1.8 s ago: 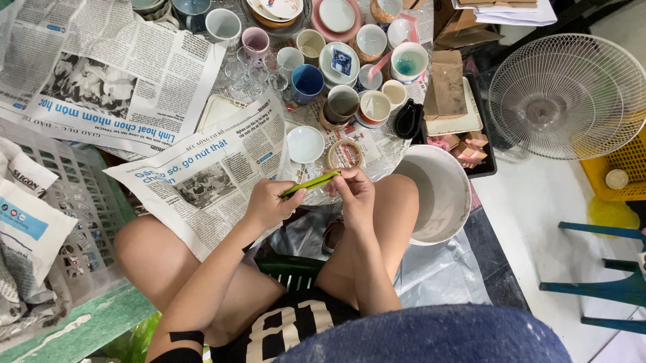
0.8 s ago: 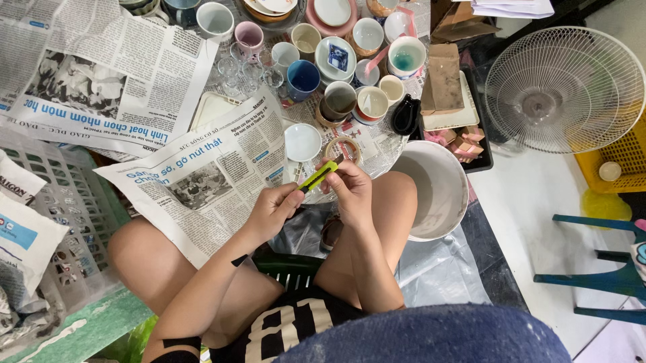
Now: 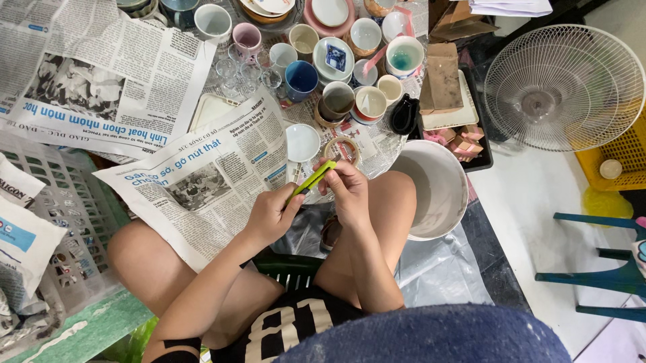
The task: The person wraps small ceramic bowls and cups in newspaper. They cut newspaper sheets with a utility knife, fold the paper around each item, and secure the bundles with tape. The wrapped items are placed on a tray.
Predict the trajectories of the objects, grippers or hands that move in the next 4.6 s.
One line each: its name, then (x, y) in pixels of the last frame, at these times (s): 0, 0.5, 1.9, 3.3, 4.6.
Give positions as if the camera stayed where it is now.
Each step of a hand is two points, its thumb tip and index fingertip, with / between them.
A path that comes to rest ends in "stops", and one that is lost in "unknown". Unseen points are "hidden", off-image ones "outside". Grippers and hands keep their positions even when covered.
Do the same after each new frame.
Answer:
yellow-green utility knife: (314, 178) (310, 180) (394, 115) (373, 153) (371, 138)
left hand: (303, 196)/(296, 200) (302, 196)/(296, 200) (315, 208)/(315, 191) (300, 206)/(297, 194) (316, 191)/(307, 180)
right hand: (330, 172)/(322, 163) (328, 172)/(321, 163) (396, 118)/(385, 118) (370, 155)/(375, 154) (335, 153)/(338, 150)

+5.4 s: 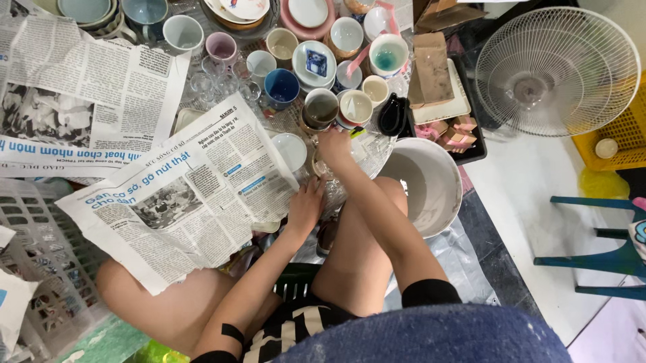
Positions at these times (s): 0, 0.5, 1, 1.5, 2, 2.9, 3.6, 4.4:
yellow-green utility knife: (358, 142) (358, 142) (358, 142) (381, 143) (336, 140) (329, 177) (331, 182) (371, 155)
left hand: (321, 198)/(321, 176) (324, 201)/(321, 175) (324, 203)/(320, 178) (320, 210)/(322, 177) (298, 199)/(301, 188) (326, 213)/(323, 218) (331, 221)/(324, 215) (305, 199)/(304, 194)
right hand: (323, 149)/(327, 144) (324, 146)/(326, 141) (323, 148)/(323, 148) (335, 142)/(337, 137) (331, 145)/(326, 133) (322, 189)/(310, 182) (333, 187)/(319, 197) (371, 158)/(356, 164)

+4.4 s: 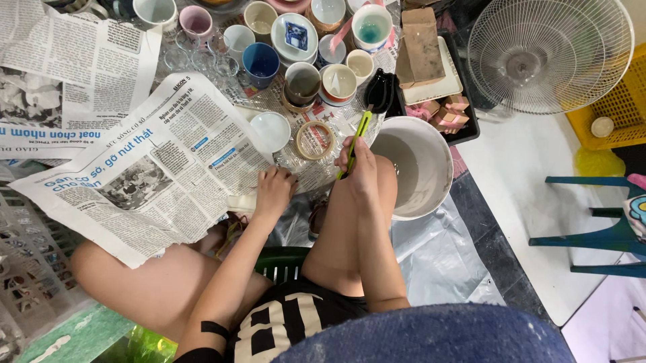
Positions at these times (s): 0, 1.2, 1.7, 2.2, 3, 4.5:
yellow-green utility knife: (359, 135) (305, 159) (301, 164) (292, 145) (284, 136) (319, 134)
newspaper sheet with blue 'gỡ nút thắt' headline: (144, 174) (144, 174) (144, 174) (144, 174) (122, 175) (156, 169)
small white ceramic bowl: (268, 132) (268, 132) (268, 132) (268, 132) (261, 135) (292, 157)
left hand: (295, 184)/(294, 179) (280, 175)/(274, 163) (280, 187)/(279, 174) (259, 187)/(251, 177) (188, 173)/(185, 170) (219, 189)/(207, 166)
right hand: (361, 139)/(346, 146) (288, 176)/(294, 171) (287, 184)/(301, 178) (275, 166)/(286, 162) (267, 153)/(279, 147) (308, 145)/(320, 133)

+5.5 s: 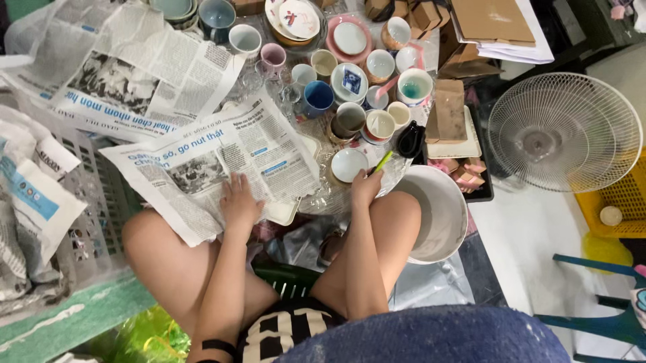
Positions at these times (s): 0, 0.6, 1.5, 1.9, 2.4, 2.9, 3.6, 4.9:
yellow-green utility knife: (382, 164) (252, 158) (251, 163) (254, 160) (248, 160) (258, 176) (270, 193) (286, 214)
left hand: (263, 199)/(242, 170) (267, 182)/(248, 163) (248, 179)/(235, 155) (250, 179)/(235, 152) (254, 188)/(234, 145) (245, 189)/(234, 144) (252, 184)/(233, 143) (259, 188)/(229, 147)
right hand: (362, 169)/(371, 170) (260, 170)/(265, 158) (257, 172)/(261, 165) (263, 166)/(264, 167) (256, 173)/(255, 158) (269, 192)/(266, 174) (278, 210)/(278, 194) (294, 228)/(295, 214)

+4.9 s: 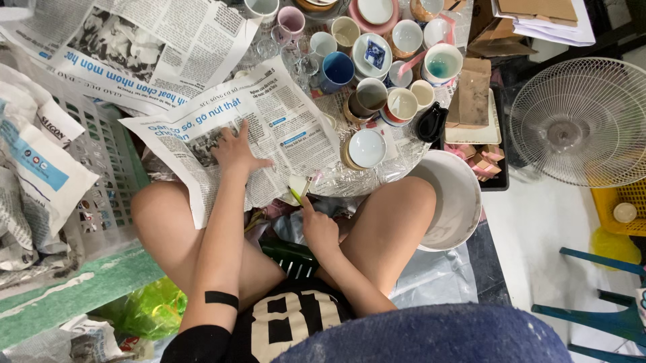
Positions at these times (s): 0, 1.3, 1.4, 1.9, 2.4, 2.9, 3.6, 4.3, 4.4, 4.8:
yellow-green utility knife: (297, 197) (393, 108) (390, 105) (435, 120) (457, 134) (466, 144) (447, 143) (464, 151) (463, 151) (446, 140)
newspaper sheet with blue 'gỡ nút thắt' headline: (232, 136) (199, 134) (196, 134) (167, 143) (32, 4) (115, 4) (121, 6) stops
small ragged-edged newspaper piece: hidden (323, 113) (327, 116) (372, 149) (403, 113) (406, 118) (387, 128) (406, 130) (403, 129) (396, 126)
small white ceramic bowl: (366, 148) (366, 148) (366, 148) (366, 148) (366, 148) (366, 148) hidden hidden hidden (316, 148)
left hand: (271, 168)/(242, 122) (162, 203)/(164, 180) (167, 206)/(180, 182) (122, 189)/(119, 173) (0, 28)/outside (148, 76)/(152, 56) (302, 148)/(296, 105) (360, 173)/(355, 153) (362, 173)/(355, 150) (316, 173)/(305, 131)
right hand: (304, 212)/(306, 198) (375, 123)/(384, 123) (375, 123)/(387, 123) (414, 138)/(428, 143) (430, 141)/(438, 150) (440, 147)/(446, 157) (426, 147)/(432, 153) (438, 149)/(442, 157) (438, 150)/(441, 157) (423, 147)/(429, 155)

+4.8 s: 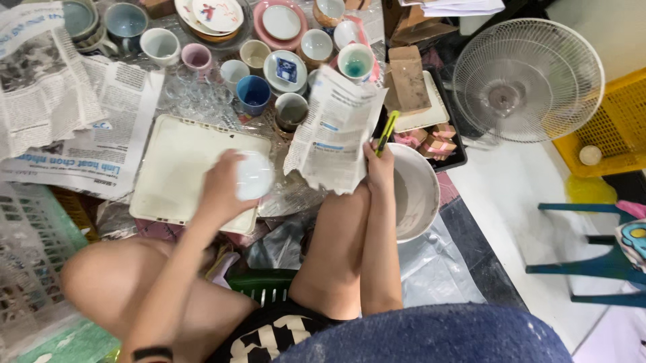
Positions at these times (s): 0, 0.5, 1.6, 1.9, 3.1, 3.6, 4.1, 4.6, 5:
yellow-green utility knife: (387, 133) (255, 160) (293, 156) (289, 157) (293, 164) stops
small ragged-edged newspaper piece: (335, 131) (202, 211) (224, 176) (222, 179) (211, 164) (221, 170) (218, 177) stops
small white ceramic bowl: (250, 175) (86, 204) (219, 181) (217, 184) (218, 178) (223, 183) (232, 192) stops
left hand: (263, 198)/(240, 160) (129, 203)/(57, 207) (241, 211)/(199, 168) (236, 248)/(212, 196) (212, 191)/(203, 187) (217, 194)/(204, 193) (239, 201)/(220, 189) (236, 199)/(216, 182) (258, 226)/(237, 195)
right hand: (367, 145)/(374, 151) (234, 186)/(251, 183) (298, 170)/(304, 155) (285, 193)/(275, 168) (242, 174)/(247, 170) (247, 175)/(252, 169) (246, 179)/(246, 173) (242, 194)/(251, 176) (249, 187)/(256, 178)

